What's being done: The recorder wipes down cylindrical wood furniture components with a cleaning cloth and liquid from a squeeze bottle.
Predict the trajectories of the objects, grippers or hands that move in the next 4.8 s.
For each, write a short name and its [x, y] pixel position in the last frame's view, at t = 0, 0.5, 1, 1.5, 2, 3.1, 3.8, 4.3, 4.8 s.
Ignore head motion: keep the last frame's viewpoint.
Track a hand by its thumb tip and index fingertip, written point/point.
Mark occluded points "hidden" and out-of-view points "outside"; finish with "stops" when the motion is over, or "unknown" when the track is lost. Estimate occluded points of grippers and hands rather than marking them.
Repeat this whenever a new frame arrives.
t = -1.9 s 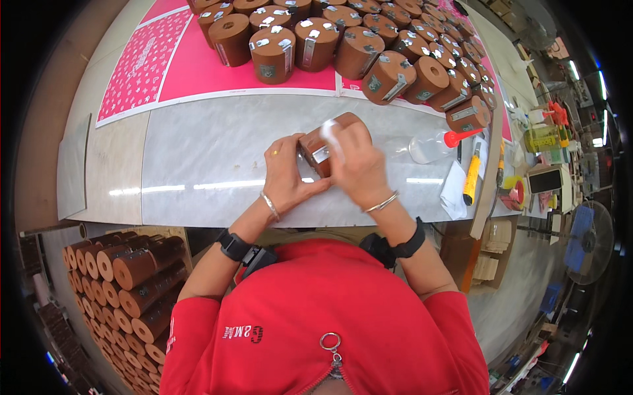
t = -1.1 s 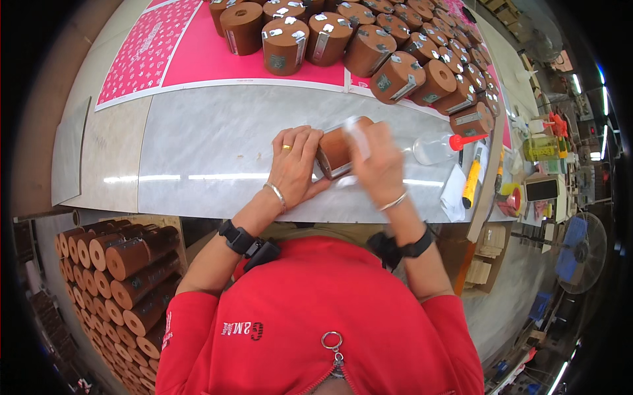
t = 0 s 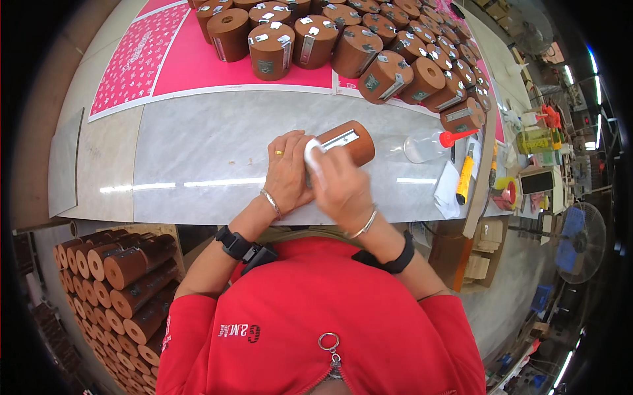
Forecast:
white cleaning cloth: [314, 155] [313, 150] [375, 133] [373, 139] [399, 159] [343, 149] [353, 134] [367, 164] [343, 121]
left hand: [323, 180]/[314, 136] [328, 181]/[309, 134] [329, 187]/[316, 138] [334, 186]/[322, 138] [329, 183]/[309, 128] [347, 172]/[336, 116] stops
right hand: [331, 156]/[331, 138] [330, 156]/[328, 140] [370, 133]/[374, 125] [365, 147]/[367, 128] [398, 152]/[400, 146] [350, 160]/[345, 140] [357, 141]/[354, 123] [373, 169]/[372, 152] [364, 128]/[362, 113]

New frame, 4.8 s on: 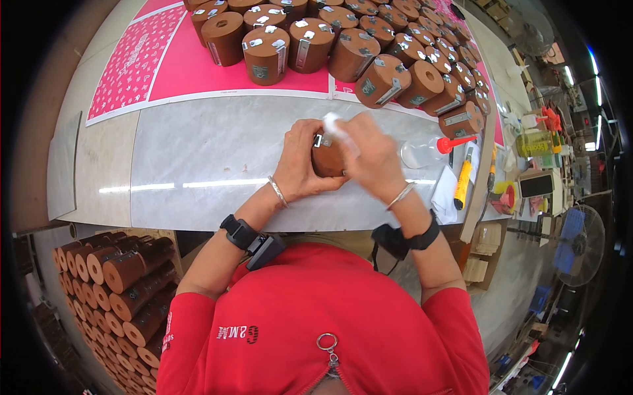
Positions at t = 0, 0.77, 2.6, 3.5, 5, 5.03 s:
brown wooden cylinder with metal brackets: [334, 151] [342, 149] hidden outside outside outside
white cleaning cloth: [335, 128] [360, 122] [239, 164] hidden hidden hidden
right hand: [357, 135]/[355, 120] [360, 125]/[358, 114] [236, 172]/[233, 159] [233, 181]/[236, 168] [226, 207]/[232, 194] [224, 209]/[231, 196]

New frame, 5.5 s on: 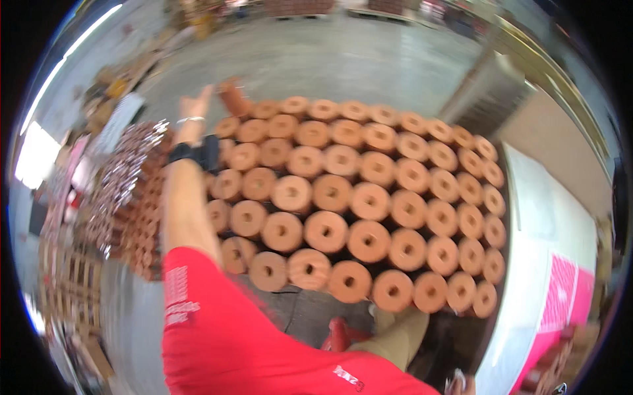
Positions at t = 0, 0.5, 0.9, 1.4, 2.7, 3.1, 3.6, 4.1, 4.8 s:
brown wooden cylinder with metal brackets: hidden outside outside [522, 394] outside stops
white cleaning cloth: [458, 379] outside outside outside outside outside outside outside outside
right hand: [456, 378]/[461, 372] outside outside outside outside outside outside outside outside

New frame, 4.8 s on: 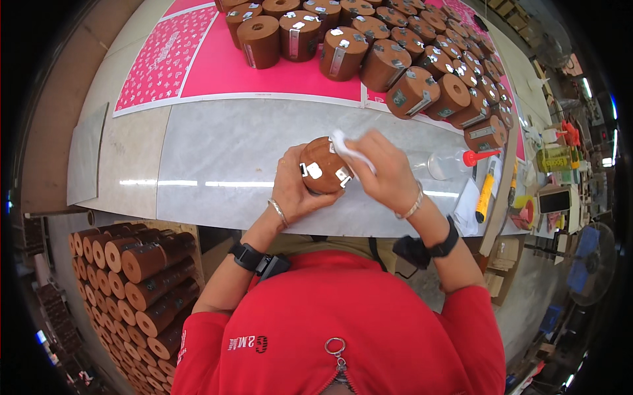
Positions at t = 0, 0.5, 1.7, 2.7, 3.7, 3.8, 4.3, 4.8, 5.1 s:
brown wooden cylinder with metal brackets: [325, 166] [329, 165] [340, 160] [342, 168] [347, 168] [347, 166] [349, 157] stops
white cleaning cloth: [348, 150] [359, 134] [365, 133] [370, 143] [383, 143] [351, 155] [341, 148] [367, 143] [369, 136]
right hand: [351, 161]/[348, 147] [357, 143]/[357, 134] [352, 147]/[355, 136] [363, 150]/[364, 142] [372, 151]/[374, 139] [350, 163]/[351, 148] [342, 155]/[341, 142] [355, 158]/[357, 147] [355, 148]/[355, 133]

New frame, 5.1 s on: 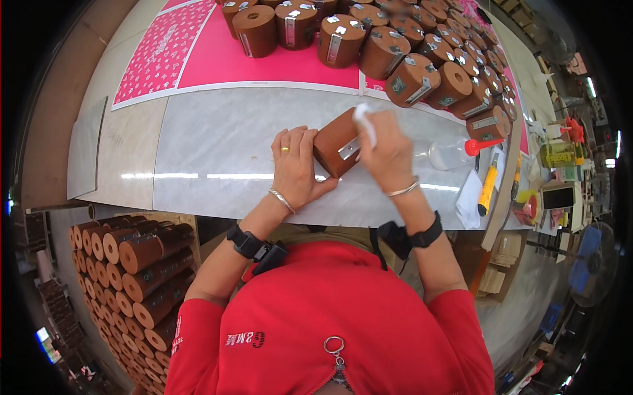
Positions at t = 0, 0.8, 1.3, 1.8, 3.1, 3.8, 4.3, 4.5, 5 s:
brown wooden cylinder with metal brackets: [342, 142] [351, 140] [347, 150] [350, 155] [352, 147] [354, 158] [325, 146] [325, 148] [333, 148]
white cleaning cloth: [364, 122] [329, 154] [352, 143] [393, 135] [306, 170] [354, 164] [358, 160] [309, 138] [351, 124]
left hand: [333, 174]/[316, 129] [336, 178]/[321, 132] [333, 181]/[322, 136] [340, 193]/[320, 140] [337, 181]/[319, 139] [331, 184]/[327, 138] [335, 177]/[315, 116] [340, 181]/[319, 121] [339, 180]/[319, 124]
right hand: [351, 135]/[349, 119] [341, 157]/[340, 140] [352, 150]/[351, 138] [392, 132]/[397, 128] [322, 181]/[322, 164] [353, 168]/[355, 152] [359, 168]/[359, 151] [335, 154]/[322, 135] [351, 144]/[343, 126]

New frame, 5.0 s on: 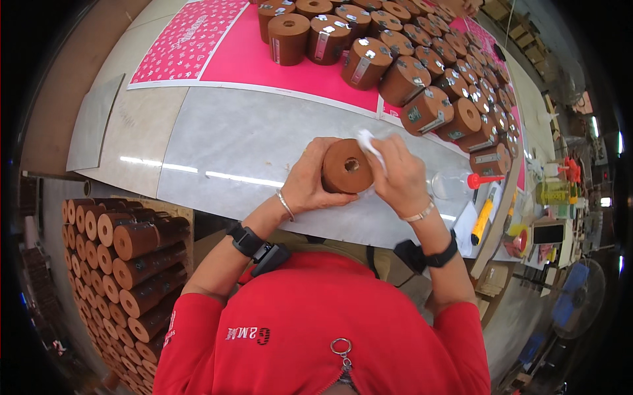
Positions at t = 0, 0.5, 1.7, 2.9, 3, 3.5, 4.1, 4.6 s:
white cleaning cloth: [370, 146] [352, 166] [365, 177] stops
left hand: [348, 197]/[338, 141] [355, 199]/[342, 143] [311, 211]/[288, 149] [213, 170]/[209, 151] [215, 171]/[211, 154] [151, 171]/[162, 156] [159, 162]/[162, 153] [177, 163]/[174, 159]
right hand: [366, 165]/[363, 147] [359, 172]/[357, 157] [518, 199]/[499, 159] [539, 227]/[531, 197] [531, 225]/[522, 195] [531, 212]/[526, 193] [480, 225]/[489, 230] [483, 219]/[496, 229]

